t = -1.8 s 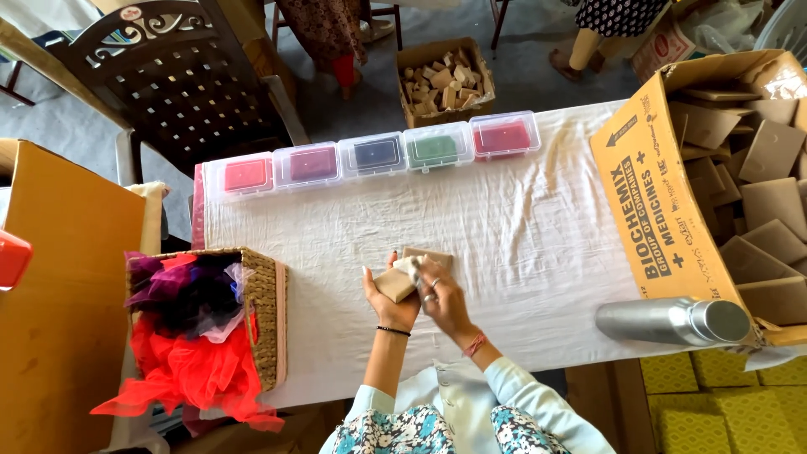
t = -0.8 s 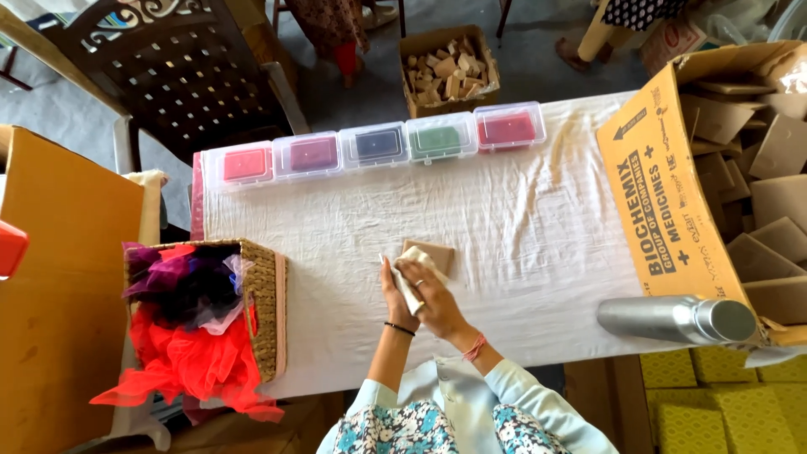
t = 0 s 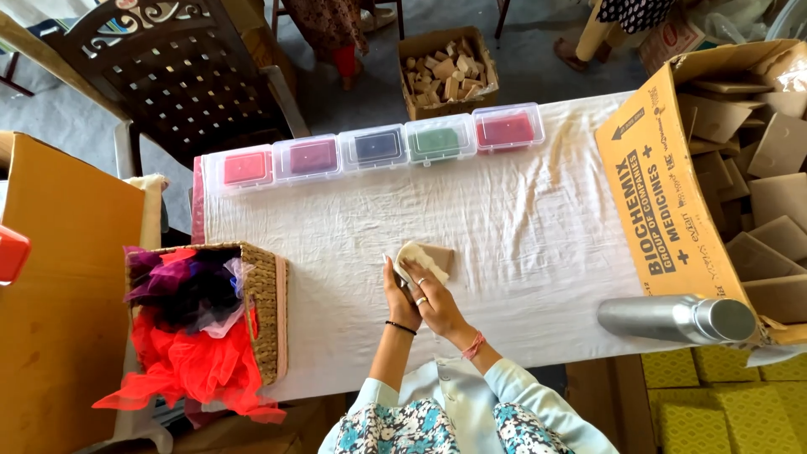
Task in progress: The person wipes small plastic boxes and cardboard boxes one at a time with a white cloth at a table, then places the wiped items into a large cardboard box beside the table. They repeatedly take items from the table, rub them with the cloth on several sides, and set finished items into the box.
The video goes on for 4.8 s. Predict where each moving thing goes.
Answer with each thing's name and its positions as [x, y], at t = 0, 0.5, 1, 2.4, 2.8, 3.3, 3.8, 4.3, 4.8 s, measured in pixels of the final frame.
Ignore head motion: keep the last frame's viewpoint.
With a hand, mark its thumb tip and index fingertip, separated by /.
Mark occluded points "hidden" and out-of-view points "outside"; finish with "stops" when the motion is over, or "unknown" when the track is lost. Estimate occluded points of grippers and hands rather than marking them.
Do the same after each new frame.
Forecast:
white wiping cloth: [417, 260] [456, 257] [467, 264] [417, 260] [416, 255] [414, 260] [405, 268] [424, 248] [423, 246]
small flat brown box: [403, 277] [434, 278] [444, 279] [398, 254] [402, 242] [406, 243] [401, 252] [404, 248] hidden
left hand: [385, 262]/[413, 255] [408, 265]/[407, 262] [452, 299]/[445, 258] [389, 260]/[413, 251] [391, 251]/[419, 243] [391, 243]/[423, 238] [391, 260]/[416, 250] [407, 251]/[426, 239] [405, 253]/[423, 239]
right hand: [416, 287]/[404, 262] [457, 258]/[451, 259] [470, 260]/[463, 257] [406, 291]/[402, 265] [407, 291]/[404, 260] [410, 293]/[409, 259] [400, 297]/[399, 274] [418, 279]/[417, 254] [417, 280]/[415, 257]

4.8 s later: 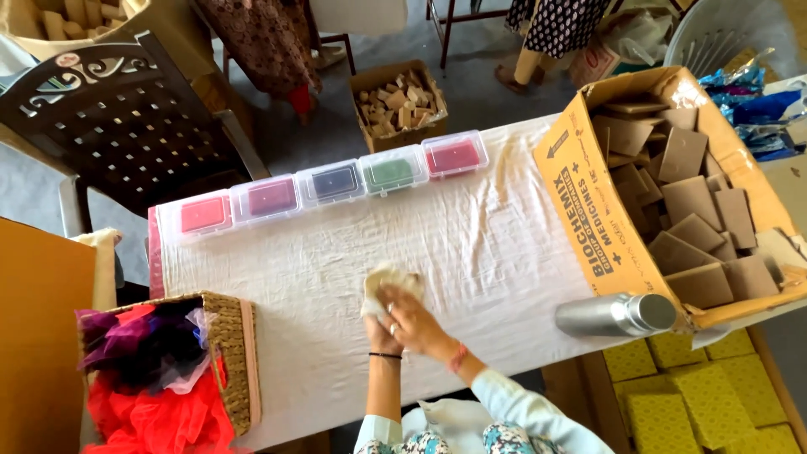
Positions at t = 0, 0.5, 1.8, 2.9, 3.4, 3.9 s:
white wiping cloth: [387, 284] [379, 272] [379, 264] [379, 280] [375, 292] [391, 272]
small flat brown box: hidden hidden [377, 284] [364, 275] [366, 280] [386, 293]
left hand: [371, 291]/[387, 275] [363, 283]/[376, 267] [363, 278]/[381, 263] [358, 273]/[378, 262] [353, 280]/[374, 266] [366, 283]/[378, 278]
right hand: [384, 318]/[380, 295] [371, 306]/[369, 285] [388, 282]/[382, 267] [384, 322]/[368, 298] [385, 323]/[373, 293] [398, 277]/[396, 259]

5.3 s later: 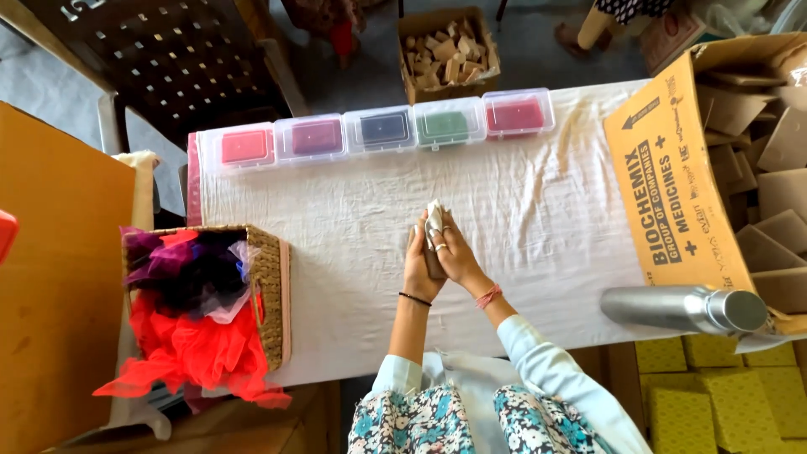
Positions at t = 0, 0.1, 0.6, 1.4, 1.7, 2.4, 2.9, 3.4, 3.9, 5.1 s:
white wiping cloth: [435, 221] [426, 220] [411, 231] [418, 197] [425, 204] [431, 189] [402, 195] [466, 197] [445, 233] [432, 202]
small flat brown box: [431, 256] [420, 252] [422, 248] [427, 242] [419, 236] [425, 221] [417, 219] [409, 217] [391, 224] [413, 228]
left hand: [417, 229]/[428, 211] [406, 228]/[420, 211] [398, 232]/[410, 213] [409, 225]/[428, 213] [403, 227]/[378, 212] [419, 225]/[432, 210] [396, 223]/[418, 206] [388, 227]/[399, 220] [386, 235]/[367, 217] [387, 223]/[413, 211]
right hand: [434, 240]/[431, 214] [427, 250]/[422, 235] [420, 275]/[415, 250] [434, 199]/[433, 188] [437, 221]/[428, 211] [429, 226]/[425, 197] [409, 238]/[404, 201] [473, 210]/[465, 202] [459, 231]/[452, 231] [444, 222]/[429, 199]

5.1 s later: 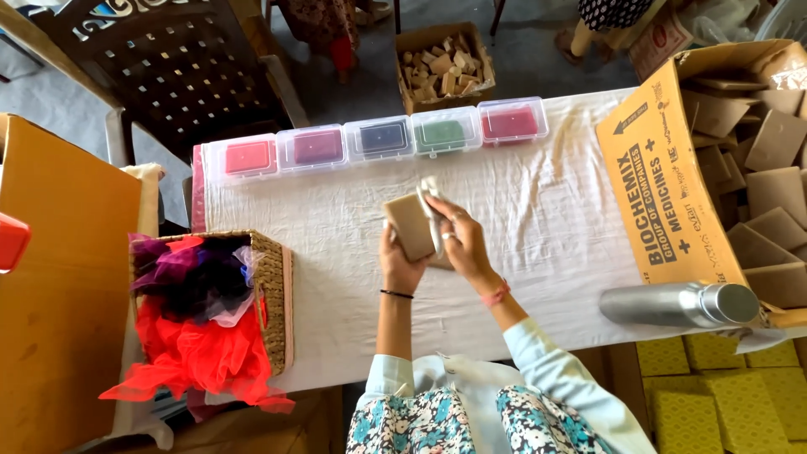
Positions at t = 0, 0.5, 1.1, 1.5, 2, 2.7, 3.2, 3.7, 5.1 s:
white wiping cloth: [430, 202] [438, 214] [432, 224] [445, 269] [476, 275] [479, 263] [407, 233] [401, 232] [427, 246]
small flat brown box: [411, 227] [405, 235] [395, 237] [362, 251] [341, 267] stops
small flat brown box: [439, 259] [439, 259] [439, 259] [439, 259] [442, 241] [423, 239] [407, 215] [387, 212] [395, 220]
left hand: [386, 224]/[412, 212] [381, 230]/[399, 221] [388, 239]/[393, 229] [360, 247]/[345, 242] [452, 272]/[437, 235] [435, 259]/[416, 238] [402, 226]/[429, 217] [405, 227]/[430, 215] [391, 225]/[426, 213]
right hand: [443, 221]/[427, 199] [448, 232]/[433, 214] [442, 243]/[428, 226] [460, 277]/[443, 262] [491, 276]/[482, 263] [493, 266]/[490, 247] [432, 255]/[401, 244] [438, 231]/[411, 208] [445, 265]/[425, 258]

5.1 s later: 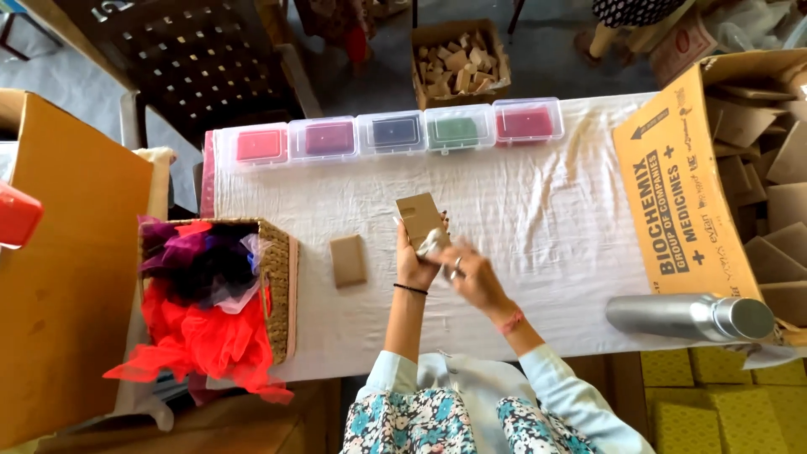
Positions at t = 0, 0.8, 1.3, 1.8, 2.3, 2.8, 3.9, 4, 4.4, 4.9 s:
white wiping cloth: [432, 243] [436, 261] [477, 257] [436, 224] [435, 215] [413, 229] [438, 217] [412, 236] [416, 237] [416, 227]
small flat brown box: [421, 221] [423, 227] [440, 250] [424, 232] [427, 232] [423, 229] [415, 237] [427, 232] [440, 235] [451, 232]
left hand: [397, 221]/[432, 210] [411, 227]/[425, 220] [393, 221]/[453, 225] [401, 226]/[434, 209] [403, 223]/[437, 205] [384, 231]/[412, 203] [390, 231]/[413, 206] [392, 233]/[416, 208] [404, 231]/[429, 211] [407, 235]/[425, 216]
right hand: [449, 264]/[430, 256] [445, 262]/[431, 251] [472, 250]/[461, 234] [443, 241]/[435, 220] [432, 241]/[421, 215] [420, 260]/[406, 234] [445, 244]/[431, 222] [428, 257]/[412, 234] [431, 258]/[415, 238] [432, 243]/[415, 224]

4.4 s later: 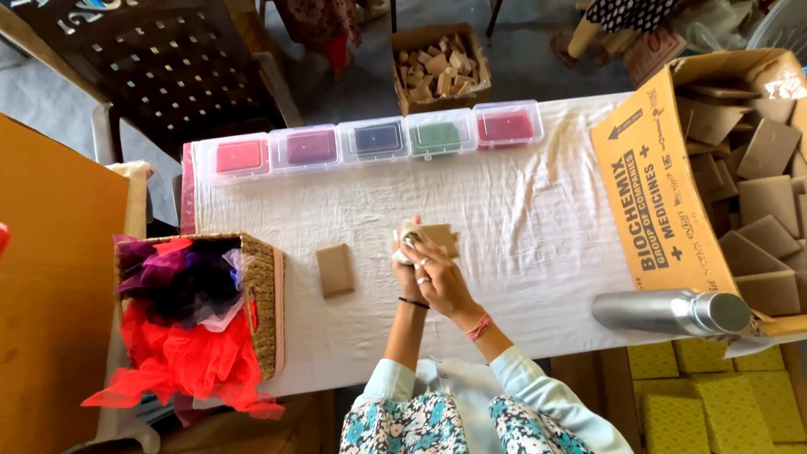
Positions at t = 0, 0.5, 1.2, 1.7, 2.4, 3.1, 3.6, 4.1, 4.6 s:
white wiping cloth: [409, 242] [408, 232] [417, 222] [428, 218] [415, 227] [441, 249] [431, 230] [450, 228] [406, 245]
small flat brown box: [432, 241] [441, 237] [443, 236] [417, 243] [417, 245] [405, 245] [418, 246] [418, 236] [424, 236]
left hand: [396, 236]/[420, 215] [399, 240]/[417, 220] [414, 241]/[429, 225] [399, 238]/[423, 221] [391, 237]/[421, 214] [368, 243]/[390, 224] [407, 242]/[405, 238] [411, 243]/[401, 216] [388, 235]/[427, 221]
right hand: [425, 263]/[408, 243] [426, 247]/[407, 229] [438, 239]/[422, 219] [445, 239]/[429, 215] [433, 248]/[413, 230] [435, 253]/[434, 232] [448, 254]/[431, 231] [461, 237]/[451, 218] [419, 267]/[403, 255]

